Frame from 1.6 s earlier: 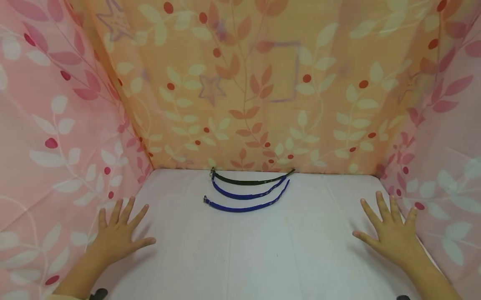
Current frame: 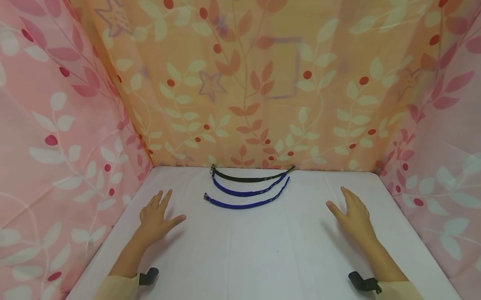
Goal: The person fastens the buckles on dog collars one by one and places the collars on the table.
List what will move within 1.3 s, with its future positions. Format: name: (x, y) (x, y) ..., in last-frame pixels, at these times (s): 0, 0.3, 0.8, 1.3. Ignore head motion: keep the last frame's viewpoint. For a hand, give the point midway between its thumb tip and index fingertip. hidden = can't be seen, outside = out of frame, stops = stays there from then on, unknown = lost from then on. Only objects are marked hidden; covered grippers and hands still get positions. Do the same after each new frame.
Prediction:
left hand: (176, 204) (181, 203) (191, 199) (197, 197)
right hand: (337, 197) (329, 193) (314, 189) (302, 186)

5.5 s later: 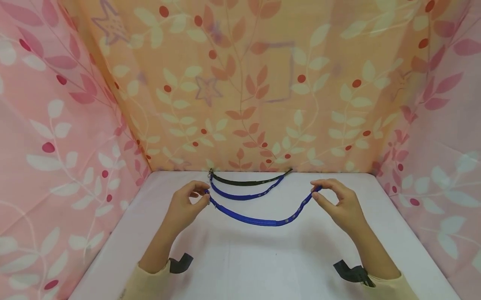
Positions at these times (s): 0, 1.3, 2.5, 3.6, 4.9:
blue dog collar: (263, 223) (268, 236) (264, 245) (255, 227) (257, 231)
left hand: (208, 193) (239, 212) (259, 233) (244, 215) (250, 219)
right hand: (313, 191) (279, 218) (261, 236) (267, 227) (264, 226)

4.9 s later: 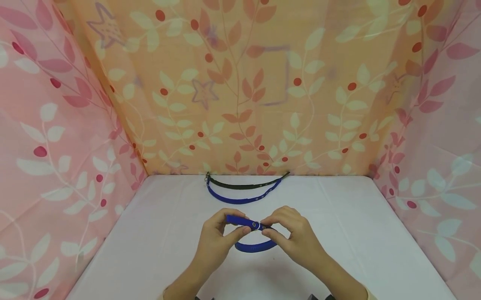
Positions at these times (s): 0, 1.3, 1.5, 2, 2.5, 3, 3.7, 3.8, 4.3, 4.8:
left hand: (247, 224) (254, 230) (260, 235) (255, 228) (253, 227) (253, 227) (255, 229) (255, 230) stops
right hand: (261, 230) (259, 235) (262, 231) (267, 224) (274, 218) (274, 222) (271, 230) (270, 230) (264, 231) (261, 233)

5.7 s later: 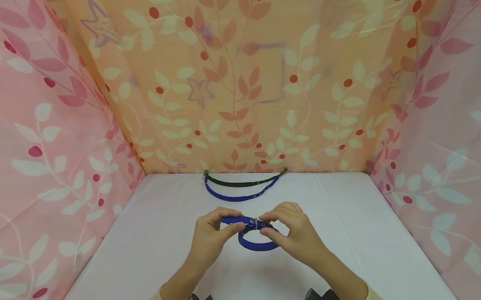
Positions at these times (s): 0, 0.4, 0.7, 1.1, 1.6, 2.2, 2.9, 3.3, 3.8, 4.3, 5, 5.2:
blue dog collar: (256, 233) (257, 228) (256, 230) (252, 235) (253, 236) (251, 239) (247, 238) (246, 239) (247, 242) (248, 240) (247, 229) (247, 227)
left hand: (242, 220) (247, 221) (252, 227) (252, 227) (255, 230) (254, 232) (251, 228) (251, 229) (254, 232) (253, 233) (242, 222) (239, 220)

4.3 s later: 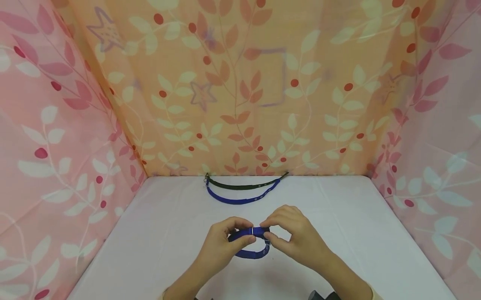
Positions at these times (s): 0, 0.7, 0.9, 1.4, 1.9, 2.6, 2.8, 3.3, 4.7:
blue dog collar: (250, 242) (248, 231) (248, 229) (253, 222) (254, 218) (257, 215) (257, 216) (259, 218) (224, 221)
left hand: (254, 235) (243, 224) (240, 222) (236, 219) (236, 218) (238, 214) (238, 215) (240, 217) (208, 221)
right hand: (262, 233) (263, 230) (264, 233) (272, 224) (273, 220) (277, 219) (276, 223) (278, 217) (237, 219)

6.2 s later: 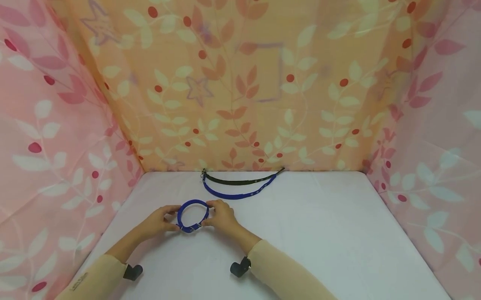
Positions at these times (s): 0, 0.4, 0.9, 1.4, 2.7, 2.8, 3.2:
left hand: (179, 219) (180, 220) (179, 220) (179, 218) (195, 189) (196, 187) (198, 183)
right hand: (202, 214) (202, 216) (203, 217) (205, 215) (240, 197) (245, 194) (259, 185)

